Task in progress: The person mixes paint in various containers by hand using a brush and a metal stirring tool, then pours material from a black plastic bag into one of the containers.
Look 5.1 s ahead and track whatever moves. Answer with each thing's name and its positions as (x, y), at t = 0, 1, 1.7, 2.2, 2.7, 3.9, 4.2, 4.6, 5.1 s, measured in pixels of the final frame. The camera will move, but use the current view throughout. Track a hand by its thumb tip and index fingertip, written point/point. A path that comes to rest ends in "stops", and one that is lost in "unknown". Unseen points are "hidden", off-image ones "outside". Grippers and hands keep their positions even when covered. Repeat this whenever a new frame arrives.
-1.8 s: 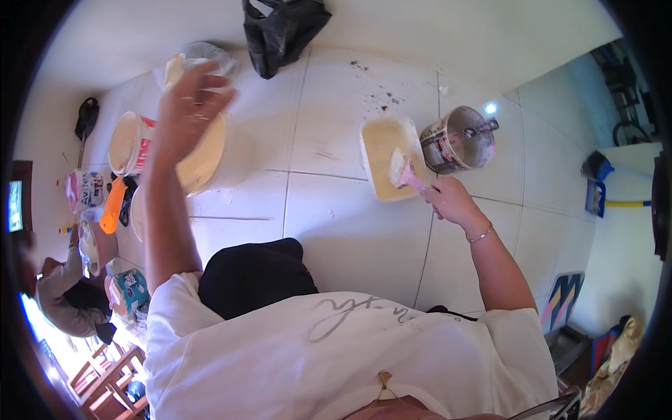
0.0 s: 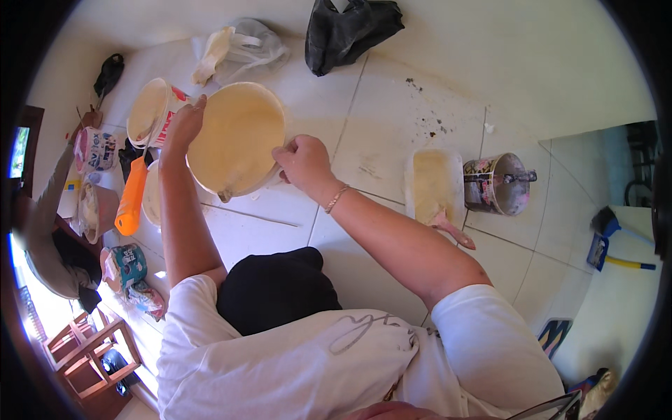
large white bucket of yellow paint: (237, 142) (382, 177) (395, 179) (401, 184) (398, 180) (405, 181) (404, 181) (404, 179) (399, 169)
paint-covered stirring stick: (230, 189) (396, 172) (419, 178) (418, 167) (418, 162) (420, 192) (423, 183) (428, 209) (435, 224)
left hand: (212, 104)/(200, 108) (347, 112)/(336, 136) (369, 127)/(352, 125) (376, 133)/(368, 125) (371, 126)/(355, 130) (370, 123)/(356, 134) (372, 122)/(357, 133) (368, 120)/(353, 129) (359, 109)/(345, 120)
right hand: (278, 153)/(290, 161) (383, 180)/(391, 164) (411, 185)/(412, 174) (405, 174)/(409, 164) (404, 168)/(408, 158) (406, 195)/(412, 184) (411, 185)/(415, 176) (425, 211)/(422, 205) (438, 241)/(441, 225)

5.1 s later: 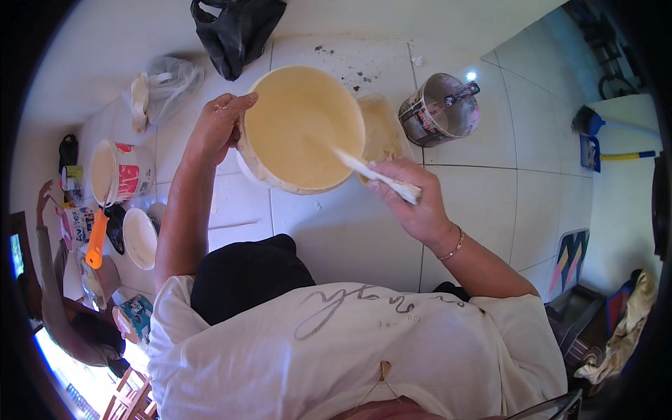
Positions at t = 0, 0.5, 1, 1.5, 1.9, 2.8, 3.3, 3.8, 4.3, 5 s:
large white bucket of yellow paint: (301, 130) (300, 132) (302, 135) (314, 139) (310, 142) (312, 139) (317, 137) (322, 138) stops
paint-covered stirring stick: (365, 170) (372, 148) (363, 168) (361, 170) (355, 173) (361, 164) (368, 163) stops
left hand: (254, 93)/(248, 108) (251, 95)/(248, 108) (254, 98)/(248, 113) (271, 104)/(262, 119) (284, 104)/(269, 119) (304, 84)/(291, 104) (317, 79)/(299, 101) (328, 76)/(312, 98) (345, 83)/(323, 94) (346, 81)/(324, 92)
right hand: (375, 186)/(373, 169) (395, 162)/(388, 143) (376, 172)/(369, 165) (378, 173)/(364, 169) (367, 169)/(351, 167) (373, 156)/(359, 162) (376, 156)/(363, 161) stops

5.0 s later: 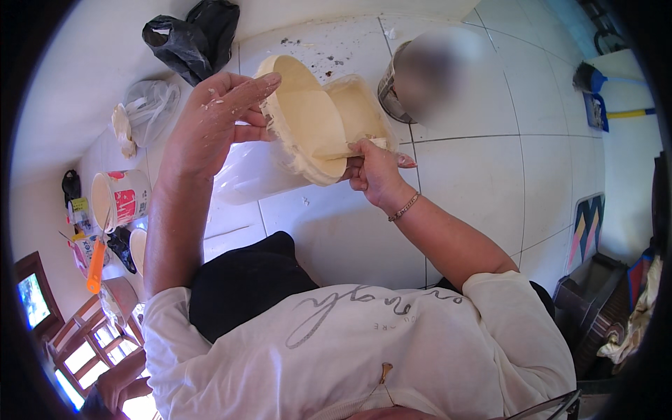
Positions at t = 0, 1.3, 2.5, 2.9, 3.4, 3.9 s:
large white bucket of yellow paint: (286, 132) (280, 130) (280, 119) (279, 120) (281, 119) (283, 116)
paint-covered stirring stick: (348, 151) (346, 150) (336, 143) (337, 140) (339, 134) (343, 123)
left hand: (272, 75)/(265, 90) (254, 102)/(244, 110) (224, 104)/(222, 101) (225, 103)/(221, 102) (226, 104)/(222, 103) (230, 104)/(228, 105)
right hand: (352, 144)/(342, 151) (350, 147)/(337, 150) (312, 58)/(321, 63) (330, 69)/(339, 84) (344, 81)/(345, 91) (371, 80)/(350, 102)

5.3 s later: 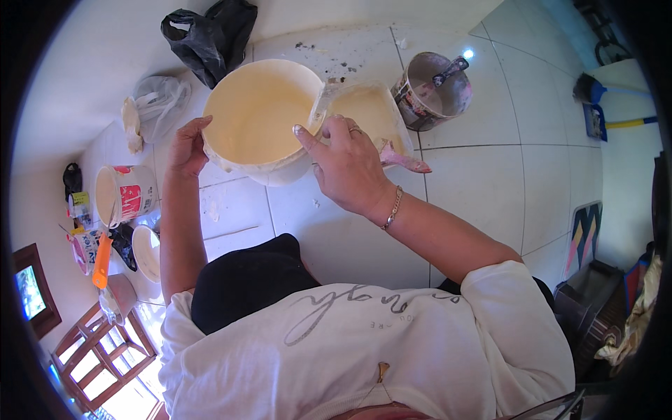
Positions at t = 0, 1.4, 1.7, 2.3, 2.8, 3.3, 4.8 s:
large white bucket of yellow paint: (266, 120) (248, 143) (246, 143) (238, 145) (173, 191) stops
paint-covered stirring stick: (318, 108) (294, 123) (293, 123) (281, 118) (173, 157) stops
pink-handled paintbrush: (398, 159) (398, 159) (398, 159) (398, 159) (387, 155) (384, 157) (379, 131)
left hand: (206, 119)/(213, 118) (197, 139)/(198, 142) (197, 140)/(200, 139) (185, 145)/(194, 149) (116, 196)/(142, 198) (182, 154)/(154, 147) (352, 150)/(350, 151)
right hand: (325, 162)/(302, 134) (331, 165)/(308, 135) (323, 189)/(301, 161) (362, 188)/(343, 170) (408, 168)/(396, 146) (403, 173)/(391, 160) (390, 132)/(390, 119)

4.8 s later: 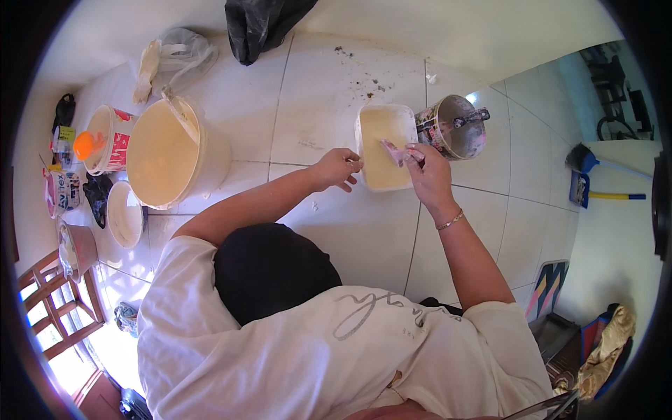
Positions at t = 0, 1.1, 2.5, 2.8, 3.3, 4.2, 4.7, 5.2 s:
large white bucket of yellow paint: (175, 154) (175, 154) (175, 154) (175, 154) (177, 150) (218, 98) stops
paint-covered stirring stick: (183, 118) (183, 118) (183, 118) (183, 118) (193, 114) (226, 65) stops
pink-handled paintbrush: (398, 153) (394, 167) (400, 175) stops
rectangular plastic paint tray: (386, 147) (376, 159) stops
small white bucket with red label: (110, 141) (110, 141) (110, 141) (110, 141) (110, 141) (110, 141) (116, 141) (122, 148)
paint roller with orange handle: (88, 145) (88, 145) (88, 145) (88, 145) (88, 145) (88, 145) (120, 130) (152, 202)
left hand: (365, 163)/(359, 164) (348, 176)/(341, 174) (260, 189)/(255, 184) (234, 206)/(216, 212) (214, 185)/(185, 185) (113, 162)/(131, 162) (104, 149)/(109, 143) (118, 162)/(118, 156)
right hand: (408, 157)/(411, 146) (415, 165)/(414, 161) (488, 150)/(482, 164) (485, 151)/(483, 162) (498, 152)/(498, 160) (504, 144)/(509, 146) (491, 155)/(500, 153) (486, 157)/(495, 153)

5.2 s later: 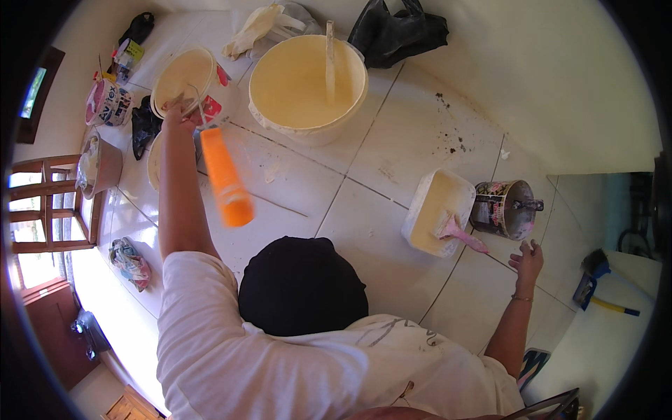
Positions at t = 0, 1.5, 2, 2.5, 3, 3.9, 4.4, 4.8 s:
large white bucket of yellow paint: (309, 89) (314, 91) (309, 56) (316, 53) stops
paint-covered stirring stick: (330, 63) (327, 66) (312, 28) (321, 28) stops
small white bucket with red label: (192, 90) (223, 137) (224, 137) (271, 141) (369, 154) (406, 159) (412, 166) (412, 165)
paint roller with orange handle: (218, 163) (185, 320) (176, 309) (252, 382) (342, 399) (354, 376) stops
left hand: (182, 102)/(184, 97) (200, 168)/(207, 146) (208, 170)/(218, 147) (238, 167)/(249, 145) (344, 151)/(347, 120) (395, 151)/(394, 125) (408, 158)/(413, 135) (413, 161)/(418, 134)
right hand: (525, 241)/(531, 239) (331, 118)/(328, 117) (332, 69)/(332, 74) (286, 156)/(306, 147) (379, 202)/(394, 177) (439, 186)/(429, 187) (438, 193)/(431, 192) (432, 191)/(425, 188)

